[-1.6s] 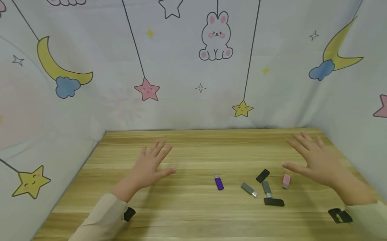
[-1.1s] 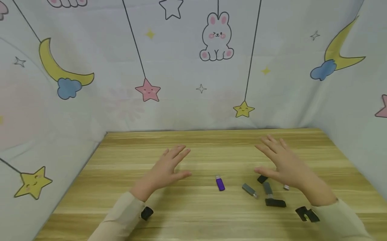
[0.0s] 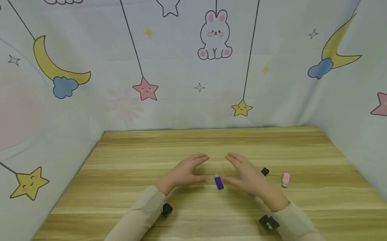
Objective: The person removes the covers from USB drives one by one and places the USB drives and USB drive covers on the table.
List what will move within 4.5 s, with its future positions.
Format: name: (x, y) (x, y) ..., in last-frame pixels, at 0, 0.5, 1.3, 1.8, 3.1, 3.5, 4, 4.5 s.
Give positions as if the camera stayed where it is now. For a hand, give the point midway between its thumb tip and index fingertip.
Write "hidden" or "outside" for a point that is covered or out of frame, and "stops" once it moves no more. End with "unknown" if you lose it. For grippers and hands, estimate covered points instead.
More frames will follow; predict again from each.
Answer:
left hand: (205, 167) (210, 169) (214, 174) (214, 176) (212, 176) (211, 178) stops
right hand: (220, 165) (217, 169) (214, 177) (215, 182) stops

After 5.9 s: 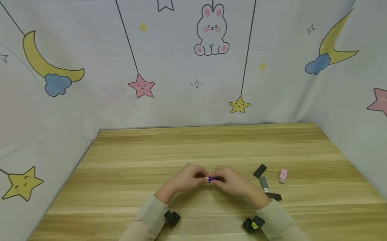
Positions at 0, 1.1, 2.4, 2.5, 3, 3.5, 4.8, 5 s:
purple USB drive: (212, 179) (212, 182) (211, 181) (211, 181) (212, 179) (206, 173) (188, 144) (185, 142)
clear USB cap: (206, 178) (206, 181) (204, 179) (203, 179) (204, 177) (192, 173) (172, 150) (172, 148)
left hand: (205, 179) (205, 182) (203, 179) (203, 179) (202, 177) (189, 172) (168, 151) (168, 148)
right hand: (206, 181) (205, 183) (206, 182) (206, 182) (206, 180) (201, 174) (184, 145) (180, 142)

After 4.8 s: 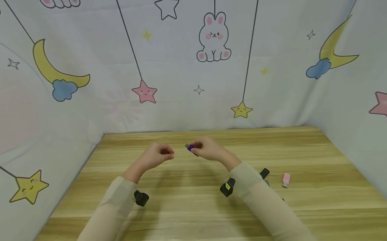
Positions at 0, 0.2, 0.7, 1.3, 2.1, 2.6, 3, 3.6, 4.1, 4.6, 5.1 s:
purple USB drive: (190, 148) (187, 146) (181, 142) (181, 146) (181, 152) stops
left hand: (171, 154) (171, 151) (171, 146) (171, 148) (172, 152) (172, 153) (172, 152) (172, 151) (171, 148) (173, 143) (183, 144)
right hand: (186, 148) (183, 146) (178, 141) (178, 146) (178, 151) (178, 150) (178, 151) (179, 150) (182, 147) (188, 142) (200, 146)

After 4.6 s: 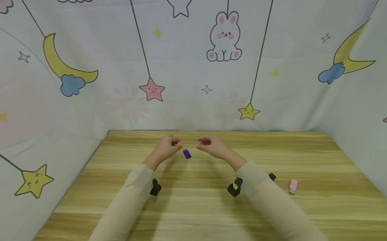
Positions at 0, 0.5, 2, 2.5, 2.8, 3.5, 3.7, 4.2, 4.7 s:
left hand: (179, 143) (189, 145) (231, 174) (237, 180) (240, 183) (243, 185) (244, 186) (244, 188) (244, 191)
right hand: (194, 142) (206, 147) (247, 181) (248, 185) (249, 189) (248, 192) (248, 193) (247, 195) (248, 196)

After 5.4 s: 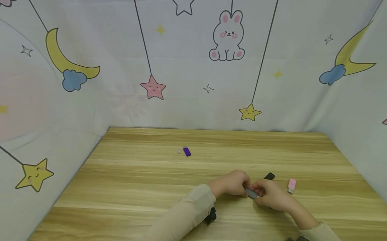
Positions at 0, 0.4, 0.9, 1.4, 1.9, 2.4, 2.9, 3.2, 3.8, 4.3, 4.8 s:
gray USB drive: (252, 193) (252, 193) (248, 189) (244, 185) (240, 183) (236, 181) (235, 178) (235, 178) (236, 179) (235, 183) (233, 187)
clear USB cap: (259, 196) (259, 195) (255, 187) (250, 181) (246, 178) (239, 174) (238, 171) (237, 171) (236, 171) (234, 175) (230, 179)
left hand: (243, 192) (243, 191) (241, 190) (237, 188) (234, 186) (231, 185) (232, 183) (232, 182) (231, 182) (225, 177) (226, 179)
right hand: (247, 194) (247, 193) (245, 187) (242, 181) (238, 177) (233, 176) (231, 175) (230, 175) (230, 176) (228, 178) (225, 183)

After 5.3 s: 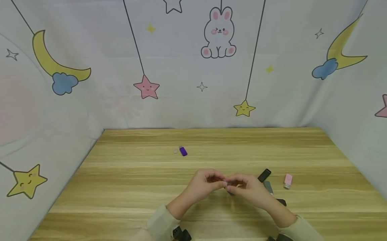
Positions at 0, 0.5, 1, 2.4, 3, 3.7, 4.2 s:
gray USB drive: (229, 188) (230, 189) (230, 191) (230, 173) (227, 154) (221, 137) (214, 133)
clear USB cap: (225, 180) (224, 183) (224, 184) (217, 166) (208, 151) (204, 137) (202, 133)
left hand: (223, 181) (223, 183) (221, 182) (212, 165) (205, 149) (200, 136) (198, 132)
right hand: (221, 184) (221, 185) (221, 186) (223, 170) (221, 152) (214, 134) (209, 130)

